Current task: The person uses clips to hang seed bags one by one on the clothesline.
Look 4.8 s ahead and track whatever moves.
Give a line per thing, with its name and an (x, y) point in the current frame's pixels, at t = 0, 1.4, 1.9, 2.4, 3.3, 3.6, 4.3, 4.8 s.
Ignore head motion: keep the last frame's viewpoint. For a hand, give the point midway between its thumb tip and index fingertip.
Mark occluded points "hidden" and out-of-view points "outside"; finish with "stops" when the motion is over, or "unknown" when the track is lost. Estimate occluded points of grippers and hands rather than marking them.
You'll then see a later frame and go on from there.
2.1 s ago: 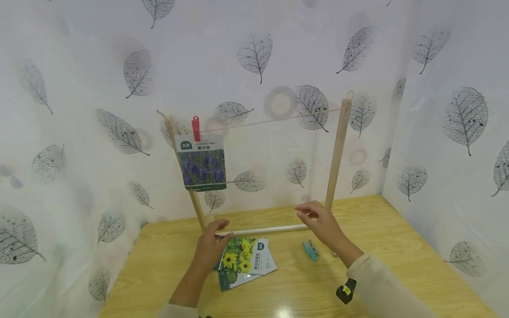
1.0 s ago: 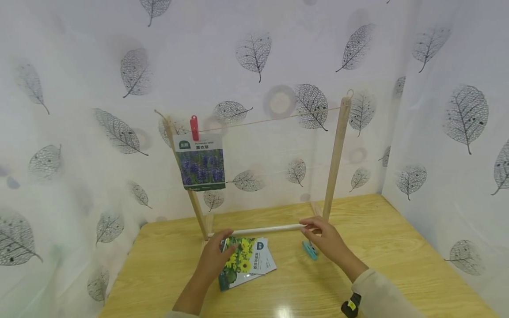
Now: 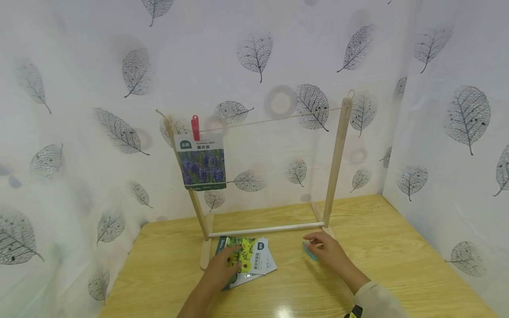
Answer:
yellow sunflower seed packet: (243, 255) (243, 262) (243, 262) (244, 263) (247, 268) (246, 268) stops

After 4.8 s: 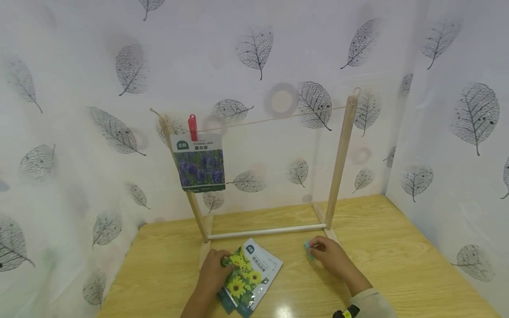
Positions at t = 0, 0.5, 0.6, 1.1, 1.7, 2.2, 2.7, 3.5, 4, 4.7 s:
yellow sunflower seed packet: (243, 274) (245, 269) (246, 267) (245, 262) (244, 258) (243, 255) (241, 253) (241, 251) (242, 250) (244, 247)
left hand: (234, 263) (230, 260) (229, 259) (228, 254) (227, 251) (225, 249) (224, 247) (227, 247) stops
right hand: (308, 250) (308, 246) (308, 244) (307, 241) (305, 241) (305, 240) (306, 238) (308, 235) (309, 233) (310, 231)

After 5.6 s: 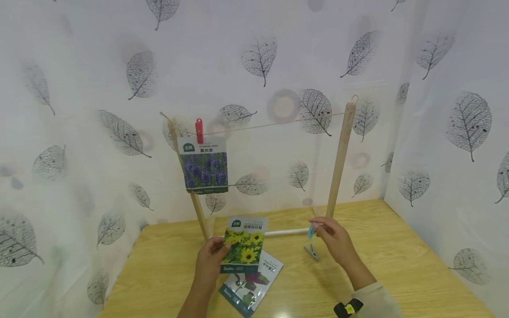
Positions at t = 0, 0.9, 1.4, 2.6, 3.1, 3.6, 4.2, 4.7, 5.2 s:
yellow sunflower seed packet: (244, 245) (245, 240) (246, 236) (247, 229) (245, 228) (249, 229) (247, 221) stops
light blue clothes clip: (311, 231) (311, 221) (310, 217) (305, 209) (301, 204) (303, 201) (296, 193) (296, 190) (293, 183)
left hand: (228, 244) (230, 238) (230, 234) (231, 228) (230, 226) (234, 227) (232, 218) stops
right hand: (313, 225) (313, 215) (312, 210) (306, 204) (303, 199) (305, 195) (298, 188) (298, 184) (294, 176)

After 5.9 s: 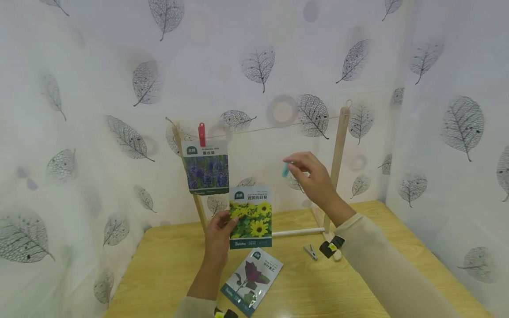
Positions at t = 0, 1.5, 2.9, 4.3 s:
yellow sunflower seed packet: (251, 217) (251, 211) (248, 201) (249, 187)
light blue clothes clip: (285, 170) (270, 148) (254, 128) (249, 127)
left hand: (235, 215) (234, 211) (231, 200) (231, 186)
right hand: (287, 164) (269, 142) (254, 122) (248, 120)

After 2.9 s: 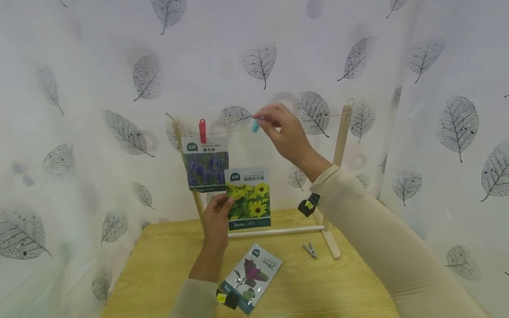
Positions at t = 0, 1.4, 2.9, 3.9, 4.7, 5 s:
yellow sunflower seed packet: (248, 199) (249, 185) (250, 174) (252, 171) stops
light blue clothes clip: (255, 125) (250, 125) (251, 134) stops
left hand: (231, 197) (231, 184) (232, 173) stops
right hand: (256, 119) (249, 117) (248, 125) stops

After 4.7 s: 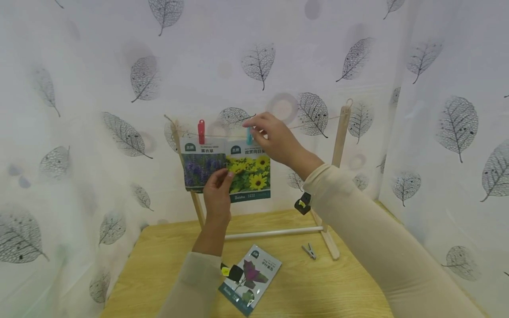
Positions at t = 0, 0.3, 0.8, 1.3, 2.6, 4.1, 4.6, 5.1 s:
left hand: (231, 171) (230, 172) (230, 173) (226, 174) (227, 179) (232, 187) (233, 190) (233, 193)
right hand: (246, 128) (246, 128) (246, 127) (251, 126) (272, 135) (282, 155) (286, 161) (289, 166)

